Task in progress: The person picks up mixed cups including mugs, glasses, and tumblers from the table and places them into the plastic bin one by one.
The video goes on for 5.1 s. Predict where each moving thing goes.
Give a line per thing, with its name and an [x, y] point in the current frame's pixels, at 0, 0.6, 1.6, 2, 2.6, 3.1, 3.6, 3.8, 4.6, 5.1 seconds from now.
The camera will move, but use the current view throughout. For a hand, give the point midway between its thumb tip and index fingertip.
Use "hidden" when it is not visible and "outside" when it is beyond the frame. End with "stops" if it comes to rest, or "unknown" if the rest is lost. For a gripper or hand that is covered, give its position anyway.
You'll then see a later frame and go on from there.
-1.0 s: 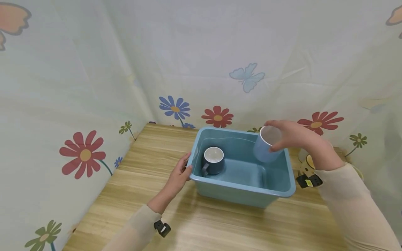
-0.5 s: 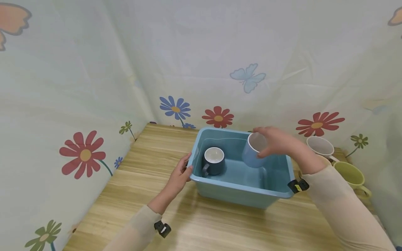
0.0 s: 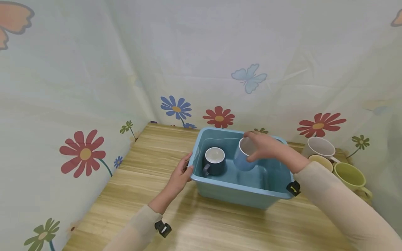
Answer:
light blue mug: [246, 155] [239, 158] [236, 161] [235, 163] [235, 165] stops
right hand: [239, 148] [233, 151] [229, 154] [228, 156] [228, 157] [227, 160] [227, 161] [227, 162] [229, 151] [241, 146]

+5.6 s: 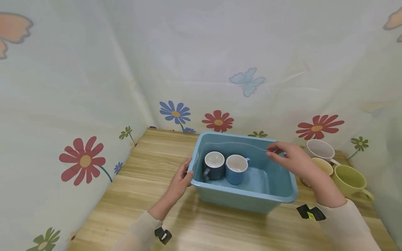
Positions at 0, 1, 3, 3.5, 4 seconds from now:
right hand: [260, 153] [329, 154] unknown

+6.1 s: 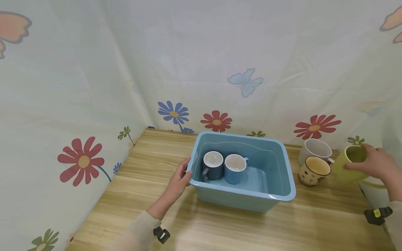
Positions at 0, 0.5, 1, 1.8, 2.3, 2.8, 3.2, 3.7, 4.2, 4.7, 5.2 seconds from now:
large green mug: [349, 164] [342, 157] [329, 149] [303, 138] [285, 139] [267, 146] [258, 152] [255, 159] [254, 160] [255, 159] [255, 164]
right hand: [346, 154] [339, 149] [325, 142] [296, 132] [277, 133] [259, 141] [250, 147] [247, 156] [248, 157] stops

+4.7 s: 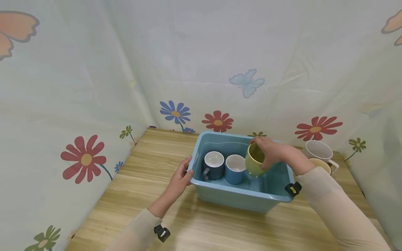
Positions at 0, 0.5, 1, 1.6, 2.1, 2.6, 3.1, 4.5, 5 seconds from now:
large green mug: [256, 160] [256, 164] [257, 164] [257, 167] [258, 170] [258, 171] [259, 172] [257, 175] [258, 175]
right hand: [250, 156] [250, 159] [251, 159] [249, 161] [248, 165] [248, 167] [248, 166] [250, 170] [250, 169]

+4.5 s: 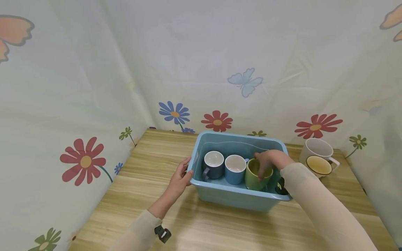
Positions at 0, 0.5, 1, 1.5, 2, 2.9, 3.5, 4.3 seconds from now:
right hand: [250, 169] [250, 169] [248, 162] [249, 151] [256, 140] [306, 137] [318, 146] [317, 162]

